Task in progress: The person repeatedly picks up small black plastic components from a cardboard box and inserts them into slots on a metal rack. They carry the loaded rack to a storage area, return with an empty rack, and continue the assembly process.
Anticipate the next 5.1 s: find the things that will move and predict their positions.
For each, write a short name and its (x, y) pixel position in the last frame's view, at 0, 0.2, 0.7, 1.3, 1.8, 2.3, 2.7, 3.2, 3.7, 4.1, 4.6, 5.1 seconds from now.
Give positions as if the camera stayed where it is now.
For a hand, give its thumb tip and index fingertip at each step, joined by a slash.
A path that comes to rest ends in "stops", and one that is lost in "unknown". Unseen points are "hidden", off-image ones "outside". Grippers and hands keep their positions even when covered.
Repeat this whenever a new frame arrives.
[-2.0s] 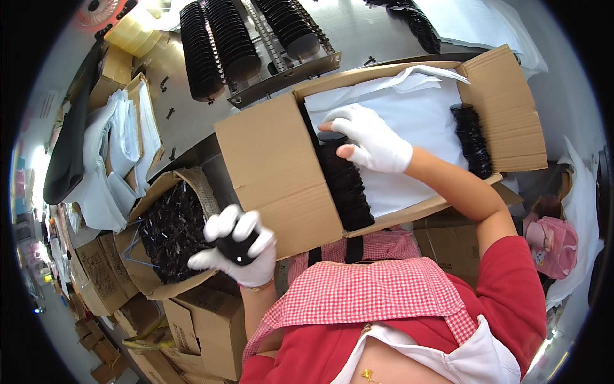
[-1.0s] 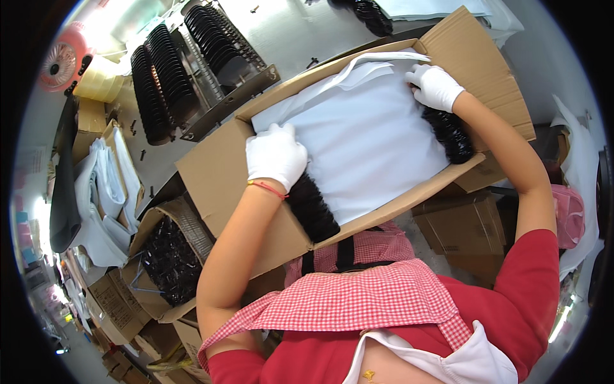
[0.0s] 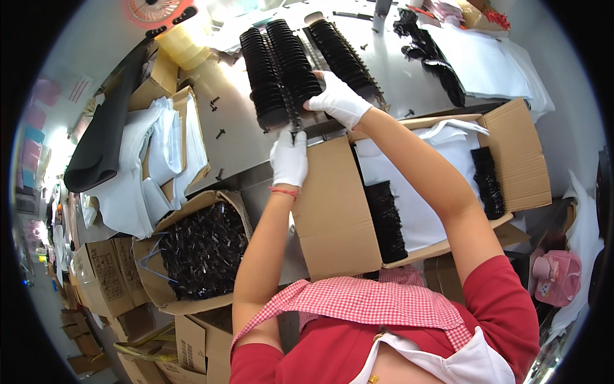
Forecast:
batch of dark oval lenses: (294, 63) (285, 68) (283, 62) (285, 55) (275, 62) (322, 126) (329, 112) (321, 116) (309, 112) (330, 119) (307, 124) (419, 153)
left hand: (300, 132)/(289, 130) (305, 134)/(298, 129) (312, 133)/(304, 128) (339, 127)/(334, 122) (336, 132)/(338, 126) (311, 99)/(315, 97) (345, 134)/(343, 125) (340, 131)/(339, 125) (305, 92)/(304, 91) (357, 126)/(347, 119) (336, 118)/(326, 103) (404, 156)/(407, 142)
right hand: (307, 108)/(313, 79) (301, 116)/(292, 85) (307, 88)/(293, 72) (303, 75)/(307, 44) (292, 84)/(273, 69) (321, 109)/(313, 98) (280, 57)/(271, 41) (276, 55)/(256, 45) (302, 80)/(295, 78) (256, 51)/(255, 44) (255, 27)/(248, 20) (417, 172)/(409, 146)

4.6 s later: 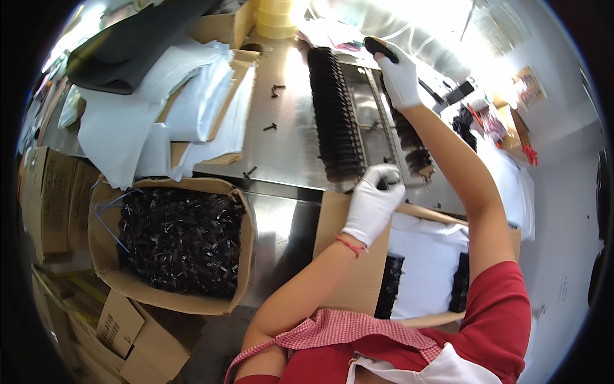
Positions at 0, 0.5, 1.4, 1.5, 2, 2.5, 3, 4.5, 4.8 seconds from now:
batch of dark oval lenses: (384, 182) (433, 246) (461, 248) (469, 250) stops
batch of dark oval lenses: (334, 115) (334, 115) (334, 115) (327, 108) (325, 108) (371, 125) (386, 181) (375, 159) (384, 177)
left hand: (398, 186)/(397, 168) (429, 243)/(429, 230) (324, 165)/(308, 116) (320, 164)/(297, 122) (326, 170)/(318, 164) (360, 204)/(339, 157) (329, 133)/(311, 126) (359, 137)/(356, 135) (316, 89)/(313, 52)
right hand: (377, 53)/(373, 41) (427, 257)/(431, 235) (454, 230)/(454, 231) (427, 220)/(431, 211) (357, 185)/(354, 184) (363, 192)/(374, 165) (367, 186)/(368, 168) (351, 177)/(387, 126) (366, 185)/(372, 158)

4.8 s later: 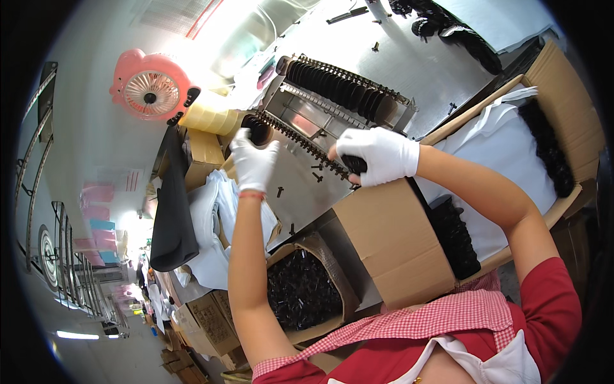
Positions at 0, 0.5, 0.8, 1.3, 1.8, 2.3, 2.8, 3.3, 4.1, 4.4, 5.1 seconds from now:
batch of dark oval lenses: (354, 164) (357, 171) (355, 152) (422, 186) (429, 192) (436, 200) stops
batch of dark oval lenses: (339, 90) (339, 90) (339, 90) (339, 90) (339, 90) (339, 90) (330, 87) (340, 93) (330, 86) (380, 183) (359, 141)
left hand: (273, 142)/(243, 128) (261, 131)/(255, 127) (295, 147)/(293, 149) (435, 184)/(428, 166) (442, 164)/(431, 169) (383, 121)/(352, 112) (381, 122)/(373, 109) (363, 119)/(351, 113) (333, 240)/(331, 226) (380, 211)/(376, 199) (345, 93)/(338, 96)
right hand: (354, 177)/(336, 157) (362, 183)/(338, 168) (344, 174)/(335, 133) (442, 215)/(437, 149) (453, 178)/(440, 170) (428, 170)/(417, 158) (371, 167)/(356, 168) (386, 134)/(388, 119) (354, 280)/(299, 252) (382, 206)/(359, 179) (368, 153)/(353, 139)

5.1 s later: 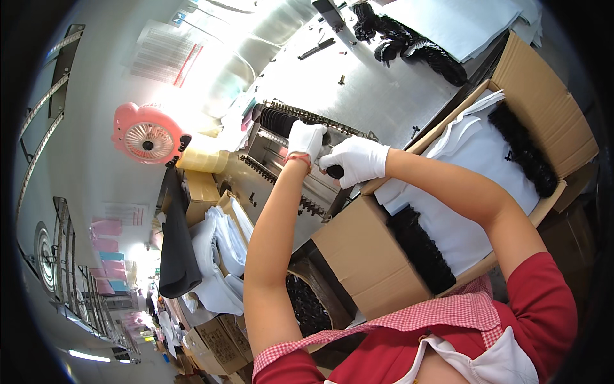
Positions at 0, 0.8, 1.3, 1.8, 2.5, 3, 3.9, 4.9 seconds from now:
batch of dark oval lenses: (335, 171) (317, 151) (320, 156) (304, 155) (336, 267) (319, 210) (319, 163) (322, 147)
left hand: (320, 126)/(315, 129) (290, 128)/(263, 122) (287, 124)/(273, 120) (300, 152)/(300, 136) (312, 259)/(329, 248) (313, 229)/(316, 227) (277, 123)/(275, 125) (293, 121)/(295, 124)
right hand: (339, 183)/(326, 171) (314, 161)/(302, 144) (319, 166)/(305, 145) (310, 182)/(294, 142) (282, 289)/(238, 286) (321, 231)/(300, 211) (318, 169)/(309, 157) (313, 157)/(313, 130)

